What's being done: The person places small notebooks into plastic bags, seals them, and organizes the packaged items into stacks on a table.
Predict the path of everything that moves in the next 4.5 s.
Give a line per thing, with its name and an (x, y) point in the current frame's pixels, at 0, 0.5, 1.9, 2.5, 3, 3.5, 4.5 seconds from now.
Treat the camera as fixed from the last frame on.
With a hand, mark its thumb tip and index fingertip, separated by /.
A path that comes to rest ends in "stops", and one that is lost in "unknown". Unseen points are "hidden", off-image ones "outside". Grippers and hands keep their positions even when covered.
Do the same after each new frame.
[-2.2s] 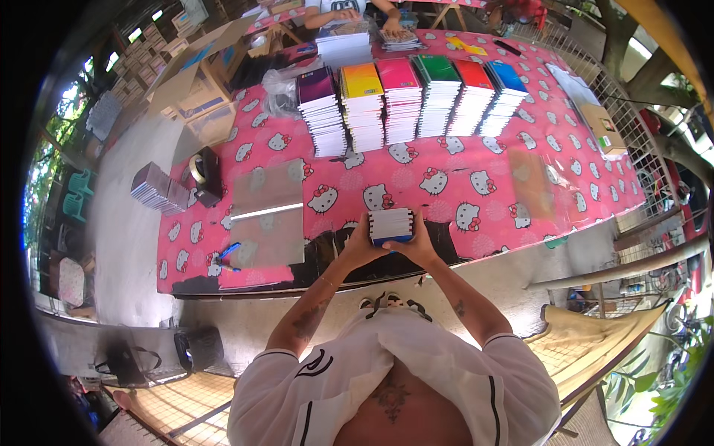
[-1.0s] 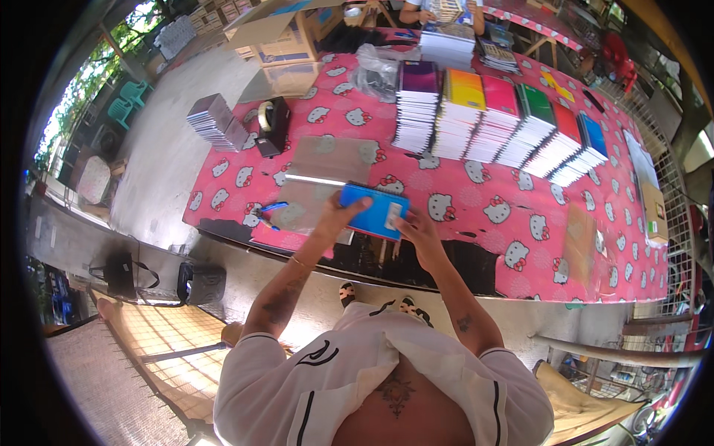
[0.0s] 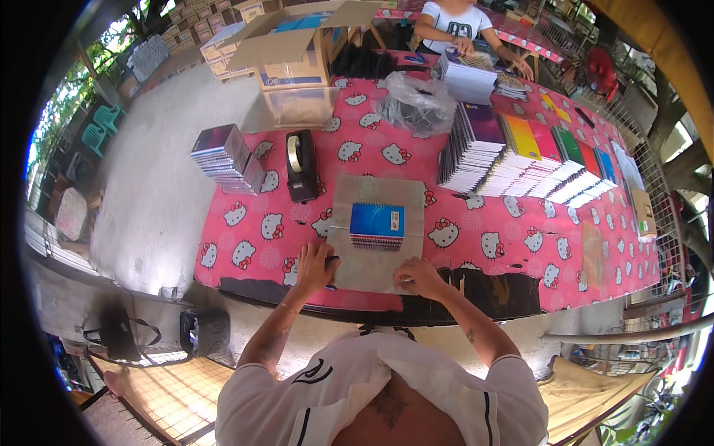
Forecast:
clear plastic wrapping sheet: (376, 234) (372, 234) (377, 229) (375, 225) (376, 222) (378, 217) (372, 221)
blue utility cutter: (331, 260) (309, 257) hidden (302, 267) stops
left hand: (333, 258)/(330, 250) (314, 260)/(315, 252) (338, 235)/(339, 228) (340, 215)/(342, 215) (337, 209)/(339, 213) (379, 186)/(377, 186) (370, 223)/(375, 220)
right hand: (398, 281)/(398, 276) (393, 272)/(393, 265) (415, 239)/(416, 235) (404, 219)/(403, 224) (360, 251)/(365, 227) (364, 249)/(366, 228) (357, 252)/(360, 228)

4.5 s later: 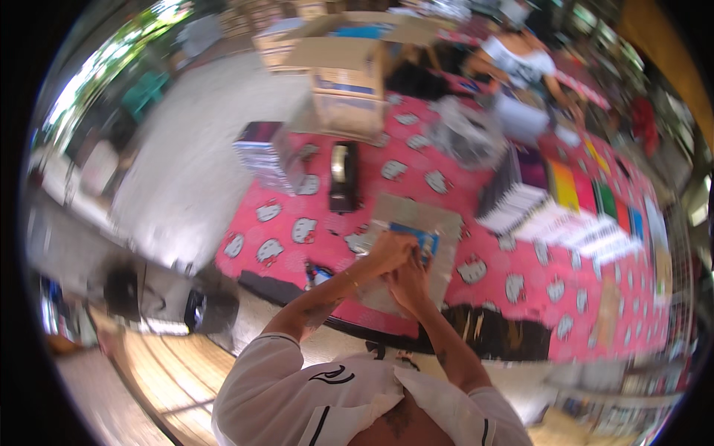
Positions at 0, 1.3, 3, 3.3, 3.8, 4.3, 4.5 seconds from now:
bundle of small spiral notebooks with blue cover: (413, 243) (410, 241) (425, 260) (427, 258) stops
clear plastic wrapping sheet: (413, 243) (408, 242) (420, 260) (421, 257) (419, 256) (426, 253) (422, 251)
left hand: (410, 244)/(416, 243) (339, 184)/(338, 186) (338, 192)/(330, 183) (342, 182)/(340, 181) (384, 232)/(391, 219) (415, 232)/(422, 228) (424, 232)/(431, 229)
right hand: (390, 269)/(399, 247) (417, 266)/(422, 246) (438, 257)/(438, 241) (426, 254)/(427, 239) (411, 253)/(414, 235) (432, 269)/(434, 245) (427, 267)/(426, 248)

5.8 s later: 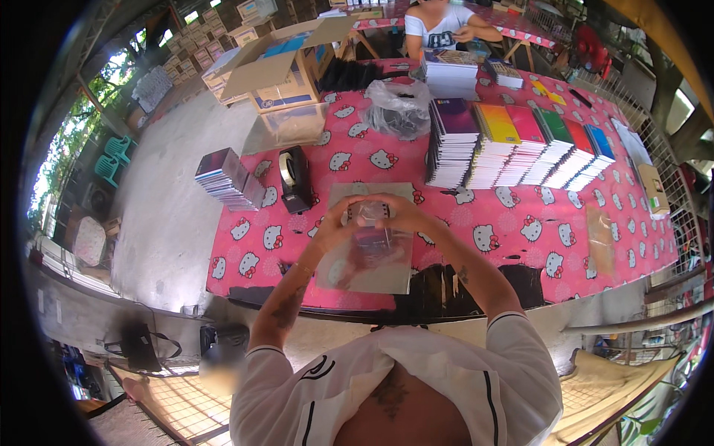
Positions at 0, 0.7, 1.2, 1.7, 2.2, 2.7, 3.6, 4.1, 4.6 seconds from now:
bundle of small spiral notebooks with blue cover: (371, 225) (370, 229) (372, 225) (367, 229) (365, 228) (377, 232) (370, 239) (369, 238) (364, 240)
clear plastic wrapping sheet: (371, 225) (370, 229) (372, 225) (367, 229) (365, 228) (377, 232) (361, 237) stops
left hand: (365, 217)/(366, 199) (366, 207)/(361, 201) (282, 191)/(280, 193) (303, 201)/(301, 203) (372, 204)/(364, 209) (384, 229)/(378, 192) (279, 190)/(279, 193) (285, 213)/(283, 210) (337, 223)/(343, 215)
right hand: (375, 224)/(367, 196) (376, 213)/(375, 192) (368, 212)/(374, 196) (375, 211)/(381, 197) (374, 211)/(380, 195) (386, 235)/(384, 233) (351, 236)/(353, 223) (350, 241)/(350, 229) (351, 246)/(353, 230)

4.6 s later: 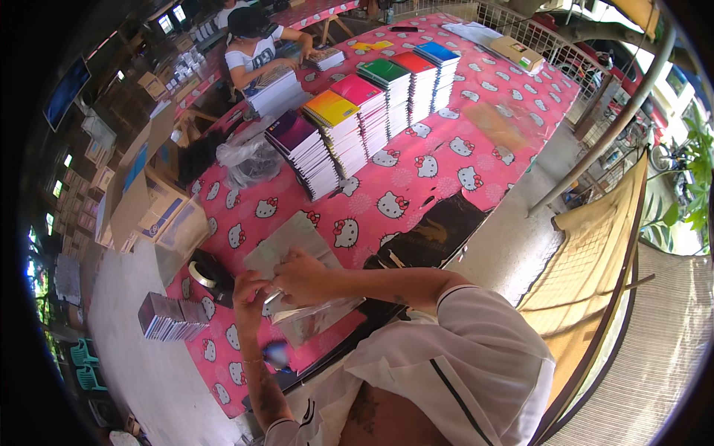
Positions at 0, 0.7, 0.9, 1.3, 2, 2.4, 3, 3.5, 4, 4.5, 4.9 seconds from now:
bundle of small spiral notebooks with blue cover: (296, 288) (315, 271) (317, 278) (328, 279) (316, 271) (312, 275) (303, 279) (301, 281) (294, 287) (140, 310) (148, 297)
clear plastic wrapping sheet: (290, 291) (312, 270) (313, 276) (324, 279) (311, 271) (308, 276) (299, 281) (298, 282) (294, 287) (140, 310) (148, 297)
left hand: (267, 291)/(265, 282) (287, 260)/(262, 238) (280, 277)/(270, 262) (301, 293)/(288, 277) (275, 268)/(270, 260) (209, 294)/(212, 291) (225, 319)/(225, 322) (292, 268)/(282, 261) (307, 293)/(282, 280) (142, 324)/(125, 310) (155, 331)/(159, 333)
right hand: (289, 301)/(280, 288) (308, 291)/(286, 278) (287, 277)/(273, 263) (308, 291)/(290, 277) (298, 268)/(290, 254) (292, 273)/(285, 260) (288, 274)/(281, 262) (299, 267)/(290, 250) (333, 239)/(328, 232) (396, 208)/(392, 202) (524, 157)/(523, 156)

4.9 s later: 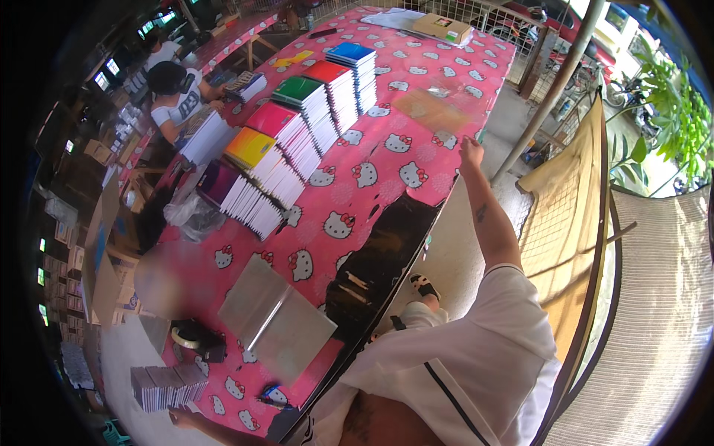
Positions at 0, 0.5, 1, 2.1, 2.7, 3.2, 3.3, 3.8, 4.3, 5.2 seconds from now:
green spiral notebook: (297, 89) (297, 89) (297, 89) (297, 89) (297, 89) (297, 89) (297, 89) (391, 160) (393, 132) (393, 132)
pink spiral notebook: (271, 118) (271, 118) (271, 118) (271, 118) (387, 171) (380, 174) (373, 169) (371, 162) (389, 166) (392, 171)
yellow spiral notebook: (249, 147) (249, 147) (249, 147) (249, 147) (249, 147) (249, 147) (249, 147) (249, 147) (249, 147) (359, 133)
left hand: (165, 410)/(169, 410) (227, 382)/(225, 384) (238, 313)/(229, 313) (340, 166)/(326, 147) (386, 199)/(386, 183) (379, 202)/(378, 188) (368, 195)/(366, 182) (372, 184)/(368, 174) (386, 190)/(383, 180) (327, 145)/(312, 134)
right hand: (457, 137)/(457, 136) (463, 125)/(469, 125) (452, 113)/(457, 104) (330, 112)/(317, 92) (400, 150)/(395, 145) (332, 96)/(323, 88) (350, 111)/(342, 104) (393, 169)/(387, 150) (398, 148)/(394, 146) (360, 143)/(357, 124)

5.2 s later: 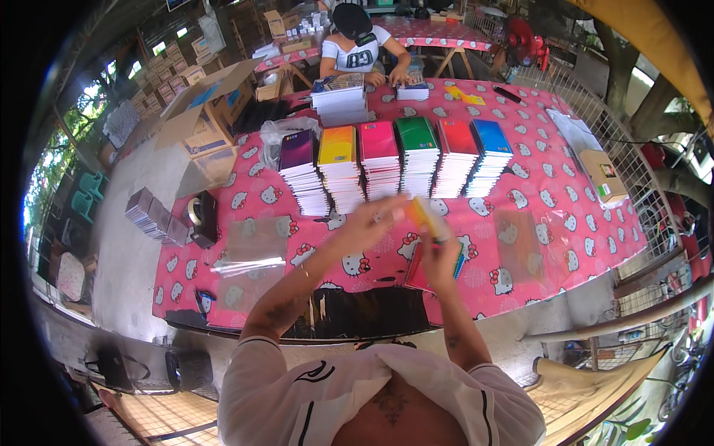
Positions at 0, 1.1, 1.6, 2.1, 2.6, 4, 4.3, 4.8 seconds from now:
yellow spiral notebook: (428, 220) (427, 273) (427, 273) (427, 273) (427, 273) hidden hidden hidden
green spiral notebook: (415, 134) (409, 132) (406, 178) (435, 266) (439, 262) hidden hidden hidden
blue spiral notebook: (491, 137) (491, 137) (495, 197) (446, 287) (441, 286) hidden hidden (304, 306)
purple spiral notebook: (297, 149) (297, 149) (297, 149) (297, 149) (307, 145) (397, 285) (334, 302) (301, 275)
left hand: (393, 205)/(394, 184) (396, 157)/(401, 131) (391, 198)/(386, 186) (363, 193)/(348, 167) (291, 151)/(274, 147) (364, 296)/(360, 266) (332, 328)/(327, 302) (318, 309)/(302, 276)
right hand: (424, 227)/(439, 209) (418, 151)/(415, 137) (494, 203)/(493, 197) (466, 256)/(470, 246) (446, 263)/(465, 251) (405, 273)/(398, 268) (372, 272)/(355, 272) (310, 308)/(335, 270)

